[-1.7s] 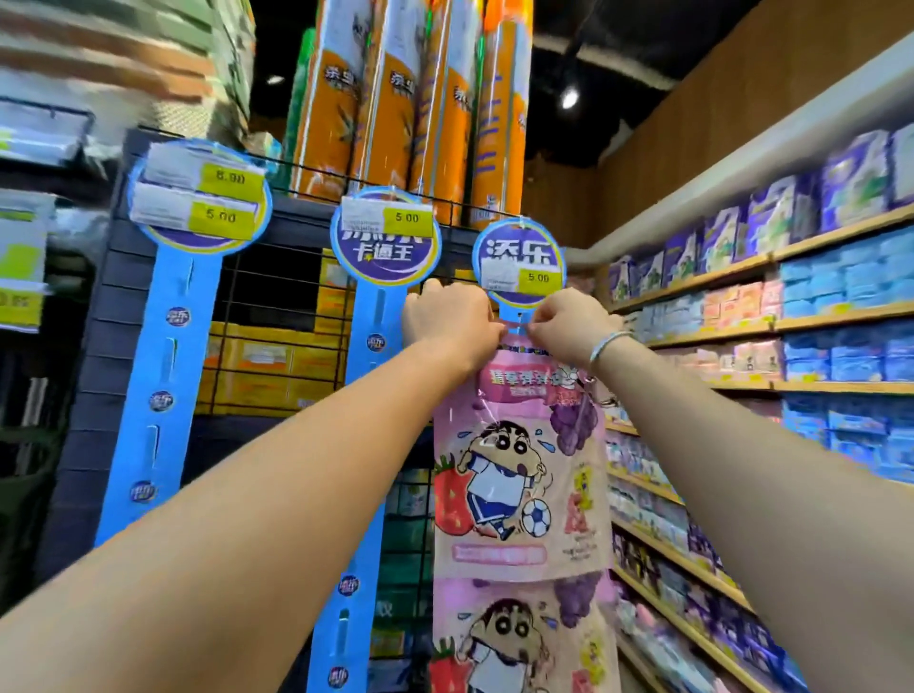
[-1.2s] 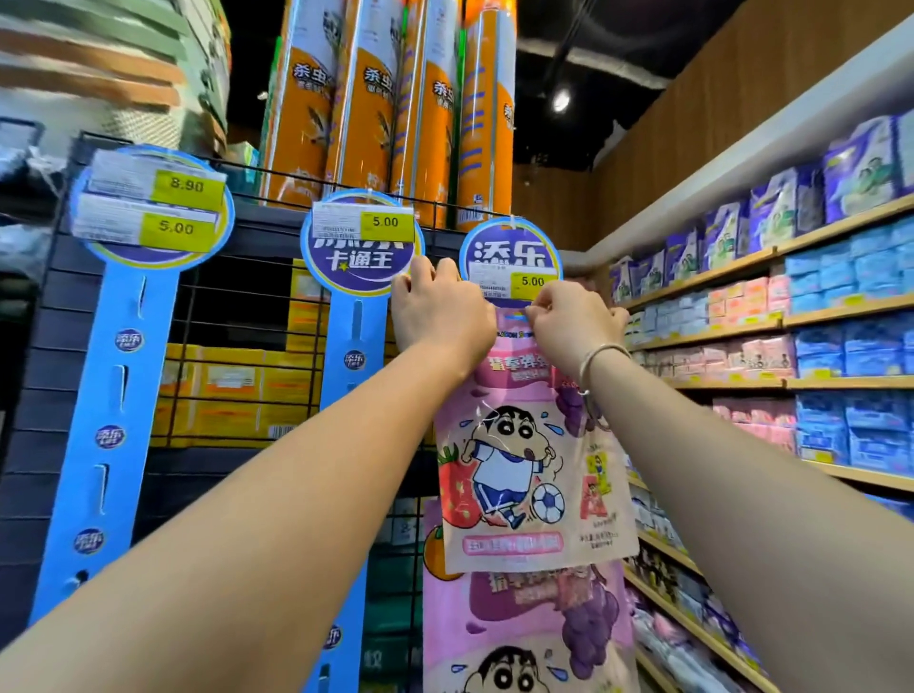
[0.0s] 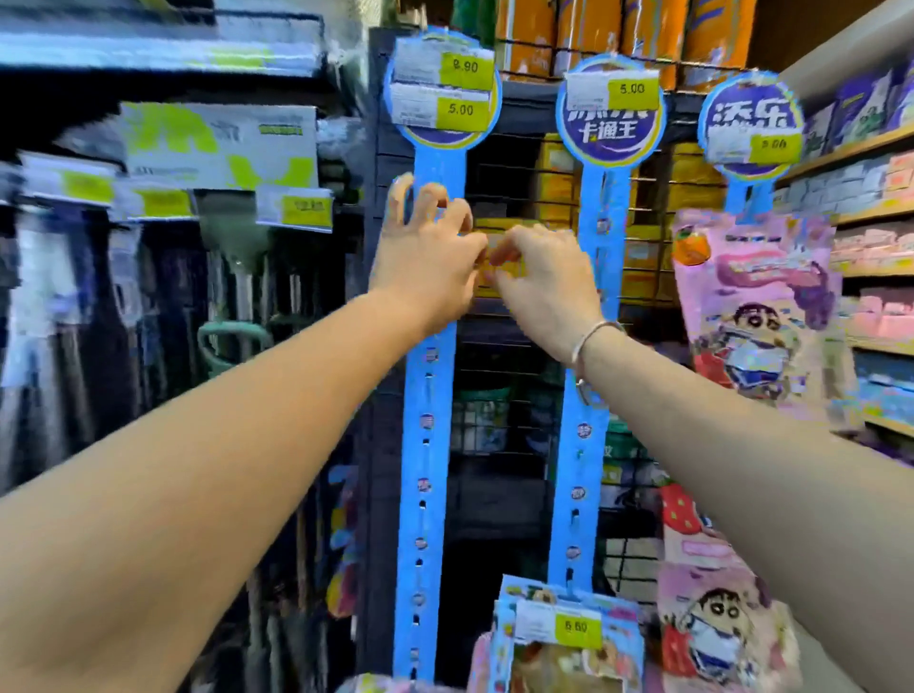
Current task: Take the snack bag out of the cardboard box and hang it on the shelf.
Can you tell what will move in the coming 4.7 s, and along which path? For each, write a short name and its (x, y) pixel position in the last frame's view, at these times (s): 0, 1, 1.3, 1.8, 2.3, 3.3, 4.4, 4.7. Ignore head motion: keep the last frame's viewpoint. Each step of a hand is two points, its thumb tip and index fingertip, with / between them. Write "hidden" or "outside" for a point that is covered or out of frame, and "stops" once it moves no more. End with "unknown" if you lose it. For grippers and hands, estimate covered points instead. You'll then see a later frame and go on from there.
left hand: (477, 259)/(471, 248) outside outside outside outside outside (392, 616)/(387, 620) (386, 604)/(374, 599)
right hand: (487, 263)/(494, 255) outside outside outside outside outside (431, 620)/(429, 630) (437, 610)/(442, 616)

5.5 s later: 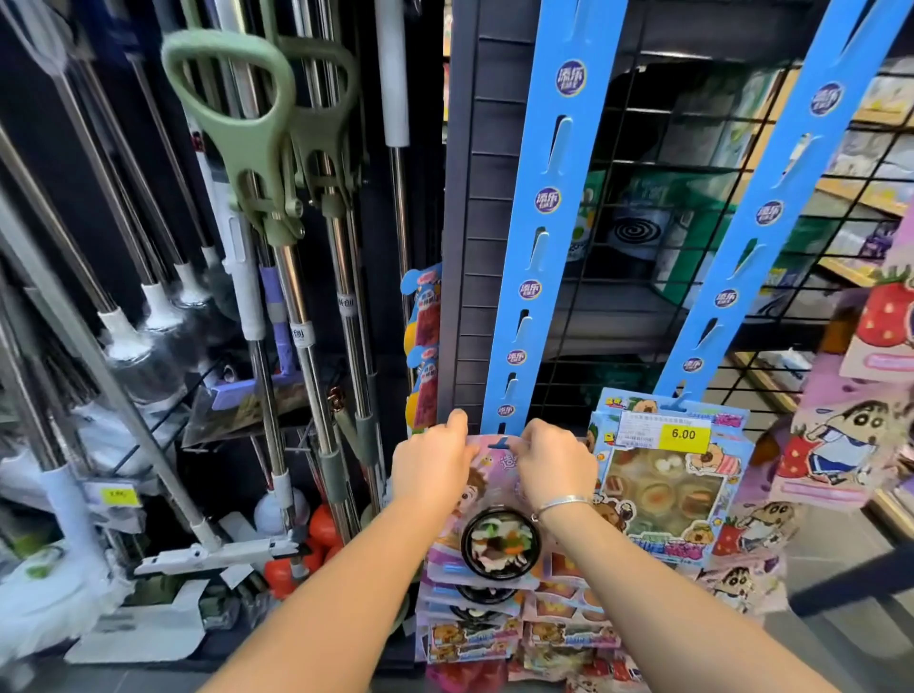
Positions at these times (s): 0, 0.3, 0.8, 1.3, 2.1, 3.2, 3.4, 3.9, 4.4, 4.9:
pink candy pack with black bowl: (488, 514) (488, 522) (494, 563) stops
pink candy pack with black bowl: outside outside outside outside outside outside outside (463, 550) (504, 453) (489, 467)
left hand: (477, 430)/(459, 416) (457, 444)/(450, 424) (300, 605)/(293, 553) outside outside outside outside/(336, 689) (457, 477)/(464, 475) (507, 365)/(486, 374) (483, 379)/(455, 387)
right hand: (511, 427)/(529, 435) (518, 443)/(534, 440) (339, 631)/(353, 605) outside outside outside (354, 689)/outside (489, 489)/(501, 503) (546, 379)/(558, 387) (528, 387)/(551, 389)

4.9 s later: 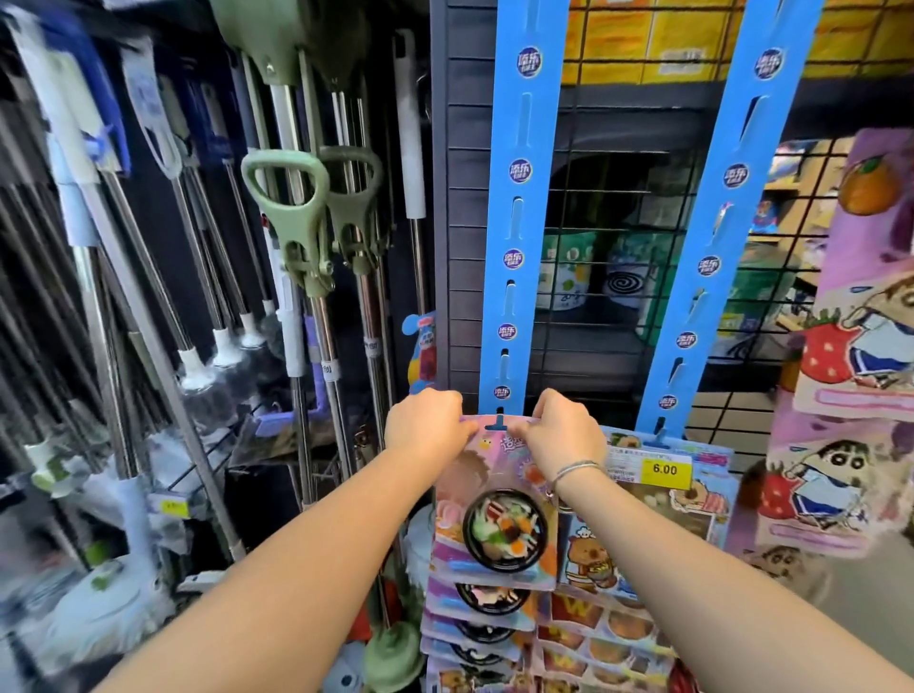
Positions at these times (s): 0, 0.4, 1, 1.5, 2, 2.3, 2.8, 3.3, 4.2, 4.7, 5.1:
pink candy pack with black bowl: (494, 503) (492, 517) (522, 522) stops
pink fries-and-pizza candy box: outside outside outside outside outside outside outside outside (451, 642) (649, 516) (638, 451)
left hand: (473, 410)/(450, 417) (457, 430)/(428, 432) (291, 547)/(286, 530) outside outside outside outside outside (432, 562)/(400, 563) (657, 402)/(643, 423) (669, 341)/(654, 356)
right hand: (515, 419)/(535, 422) (513, 430)/(542, 419) (296, 578)/(309, 566) outside outside outside outside outside (454, 574)/(448, 576) (679, 417)/(692, 432) (693, 361)/(705, 372)

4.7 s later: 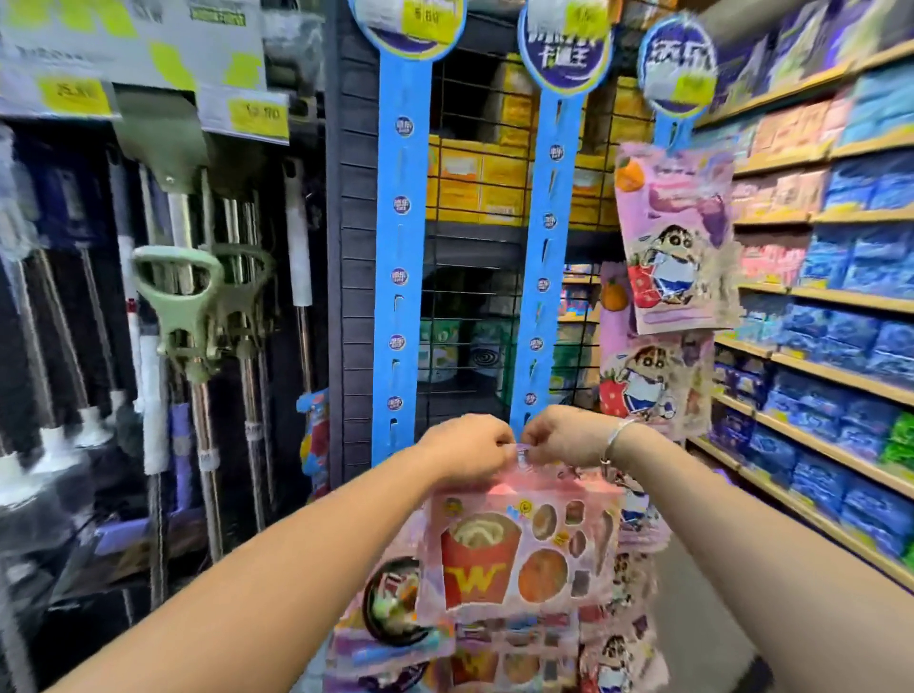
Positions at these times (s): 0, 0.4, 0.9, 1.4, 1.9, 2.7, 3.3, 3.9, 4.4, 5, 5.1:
pink fries-and-pizza candy box: (521, 543) (504, 493) (501, 491) (513, 489) (517, 492) (517, 491) (517, 492) (514, 499) (508, 497) stops
left hand: (514, 444)/(507, 462) (518, 398)/(510, 411) (507, 402)/(504, 407) (511, 401)/(504, 387) (510, 403)/(500, 386) (520, 402)/(500, 388) (520, 402)/(501, 398) (519, 410)/(507, 409) (511, 408)/(498, 397) (510, 408)/(496, 406) (508, 410)/(497, 410)
right hand: (530, 454)/(538, 461) (536, 412)/(544, 419) (538, 408)/(533, 412) (550, 407)/(547, 408) (548, 403)/(545, 401) (548, 400)/(551, 394) (547, 403)/(545, 394) (537, 415)/(526, 410) (550, 428)/(533, 410) (538, 415)/(522, 415) (538, 415)/(522, 419)

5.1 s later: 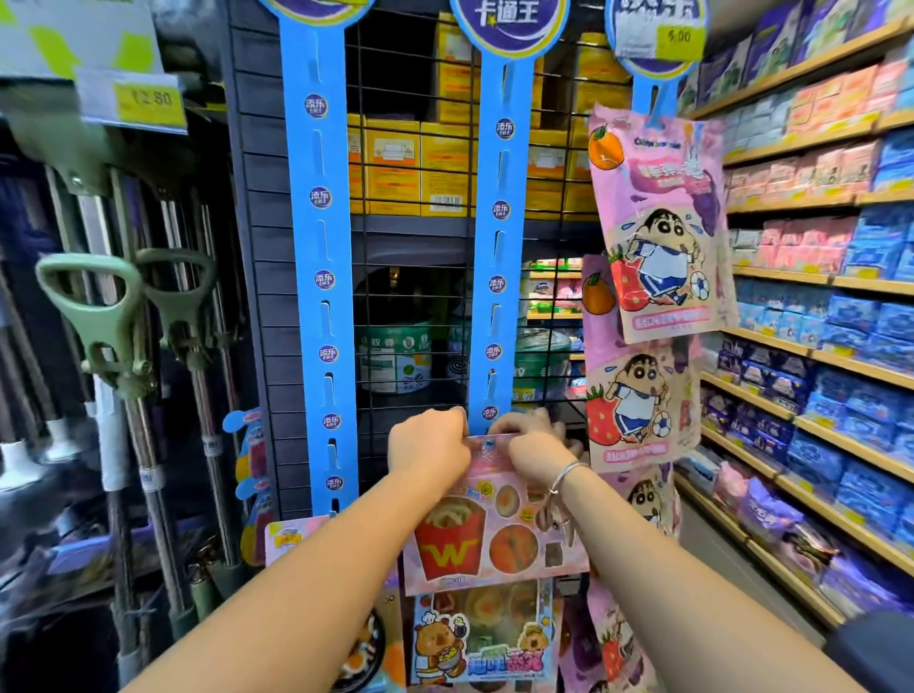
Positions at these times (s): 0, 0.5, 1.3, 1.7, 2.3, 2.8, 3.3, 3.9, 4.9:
pink fries-and-pizza candy box: (493, 519) (487, 538) (483, 558) stops
left hand: (467, 429)/(456, 429) (471, 442)/(461, 424) (298, 530)/(301, 522) outside outside outside outside outside (247, 641)/(275, 620)
right hand: (501, 435)/(484, 439) (505, 443)/(511, 441) (343, 529)/(337, 521) outside outside outside outside outside (303, 664)/(293, 667)

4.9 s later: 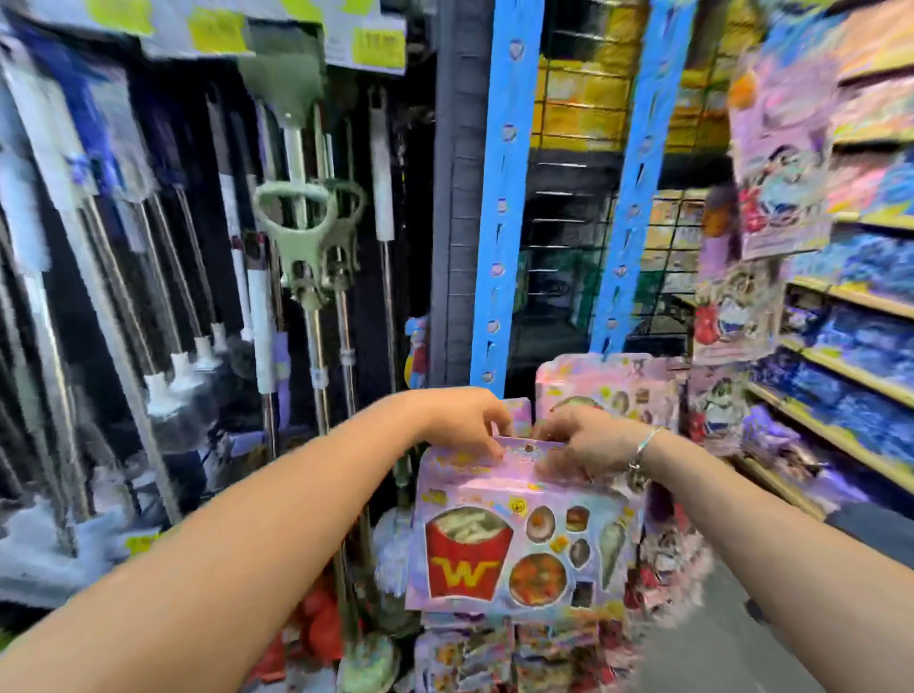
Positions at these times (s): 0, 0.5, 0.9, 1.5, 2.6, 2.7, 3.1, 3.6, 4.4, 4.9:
pink-purple fries-and-pizza candy box: (521, 532) (602, 383) (590, 352) (586, 356) (572, 375) (575, 378) (611, 359) (611, 359) hidden hidden
left hand: (505, 451)/(510, 443) (616, 302)/(620, 303) (615, 269)/(613, 269) (603, 271)/(588, 269) (589, 293)/(573, 285) (584, 295)/(569, 288) (540, 316)/(529, 309) (303, 519)/(301, 510) outside outside
right hand: (538, 468)/(540, 465) (641, 300)/(636, 307) (640, 277)/(628, 283) (628, 279)/(610, 278) (633, 293)/(636, 280) (631, 295)/(641, 279) (579, 315)/(585, 307) (380, 534)/(375, 524) outside outside

